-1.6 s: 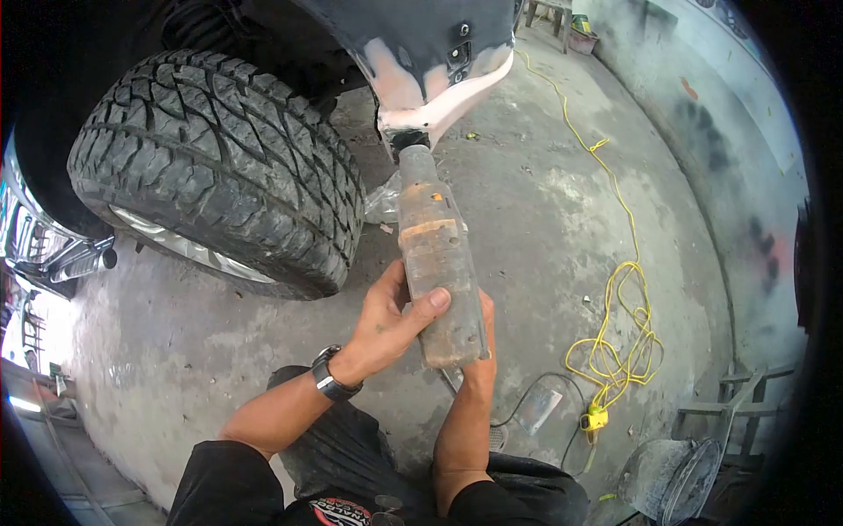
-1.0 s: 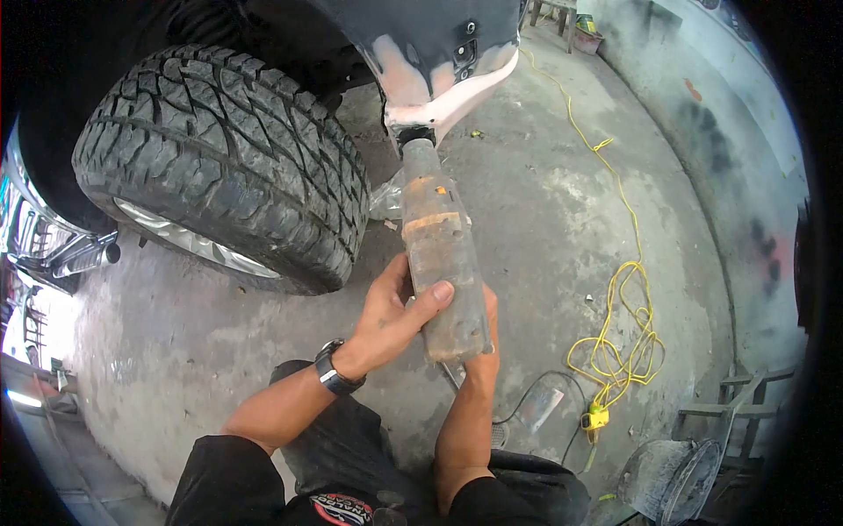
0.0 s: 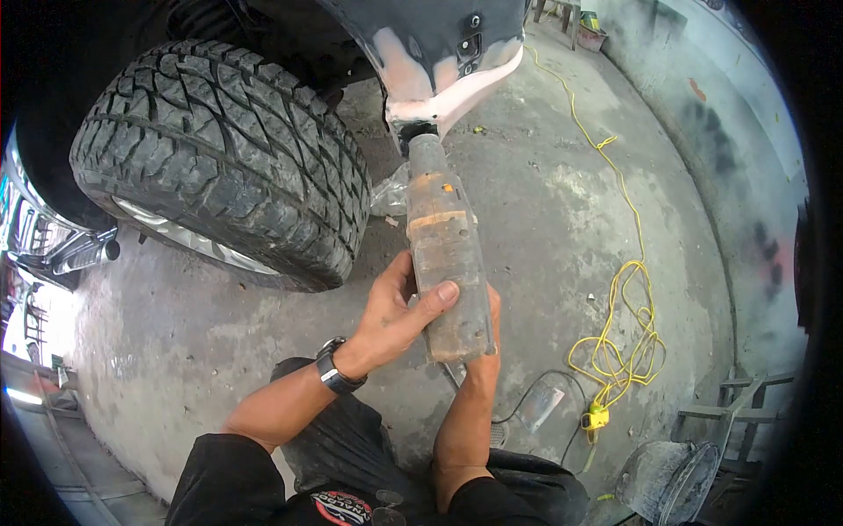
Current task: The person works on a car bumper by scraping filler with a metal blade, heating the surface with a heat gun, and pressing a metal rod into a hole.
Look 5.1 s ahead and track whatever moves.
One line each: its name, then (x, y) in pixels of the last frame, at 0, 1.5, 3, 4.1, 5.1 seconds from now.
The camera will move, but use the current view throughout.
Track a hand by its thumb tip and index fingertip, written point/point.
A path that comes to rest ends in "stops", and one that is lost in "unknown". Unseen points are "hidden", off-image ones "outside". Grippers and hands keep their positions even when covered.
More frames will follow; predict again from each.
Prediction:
left hand: (453, 287)/(443, 256) (457, 289)/(448, 256) (451, 286)/(444, 257) (449, 284)/(442, 254) (438, 271)/(441, 260)

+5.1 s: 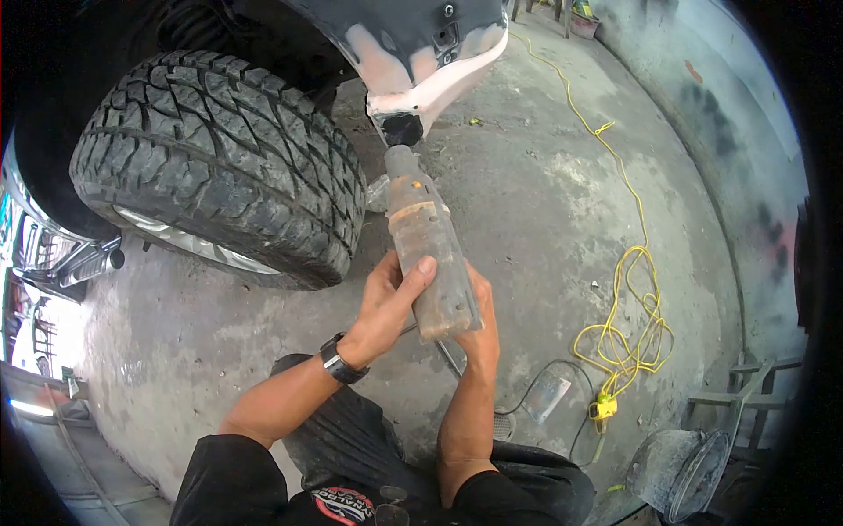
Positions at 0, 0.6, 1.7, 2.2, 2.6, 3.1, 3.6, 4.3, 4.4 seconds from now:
left hand: (426, 260)/(432, 250) (441, 276)/(435, 245) (437, 278)/(434, 249) (437, 279)/(433, 248) (426, 264)/(435, 251) (428, 257)/(436, 251) (440, 266)/(434, 246) (437, 272)/(432, 245) (439, 273)/(433, 243)

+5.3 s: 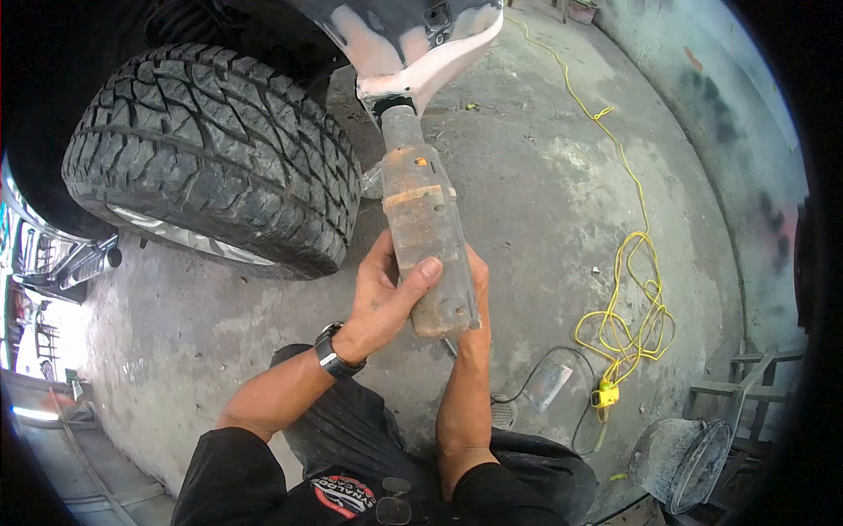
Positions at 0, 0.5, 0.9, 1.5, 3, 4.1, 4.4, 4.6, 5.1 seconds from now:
dusty grey heat gun: (425, 227) (423, 228) (424, 231) (481, 239) (545, 305) stops
T-shaped metal rod: (449, 348) (449, 348) (449, 348) (449, 348) (447, 261) (264, 381) (214, 401) (215, 397) (433, 298)
right hand: (430, 262)/(432, 247) (429, 266)/(431, 249) (438, 280)/(445, 259) (482, 287)/(484, 249) (440, 259)/(456, 250) (452, 184)/(457, 180) (446, 180)/(452, 178) (447, 180)/(453, 178) (429, 186)/(437, 177)

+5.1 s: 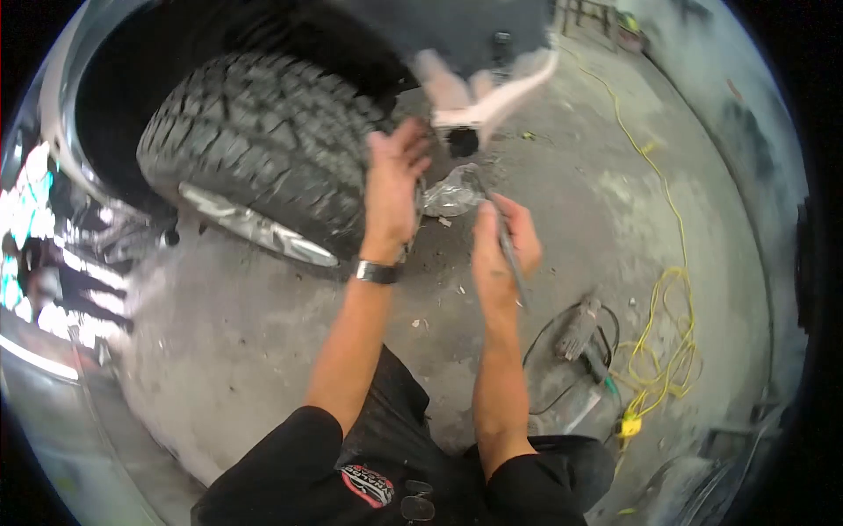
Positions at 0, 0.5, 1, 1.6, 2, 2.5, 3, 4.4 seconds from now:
T-shaped metal rod: (504, 245) (513, 217) (502, 221) (490, 232) (493, 217) (489, 218) (479, 220) (474, 220)
left hand: (366, 136)/(414, 122) (381, 77)/(426, 85) (372, 118)/(422, 106) (374, 119)/(417, 113) (396, 120)/(431, 97) (376, 115)/(440, 92) (360, 109)/(416, 115) (375, 115)/(425, 112)
right hand: (487, 208)/(493, 201) (526, 180)/(524, 177) (496, 183)/(503, 178) (482, 194)/(490, 188) (479, 183)/(485, 176) (478, 179)/(489, 171) (470, 178)/(483, 171) (469, 170)/(474, 164)

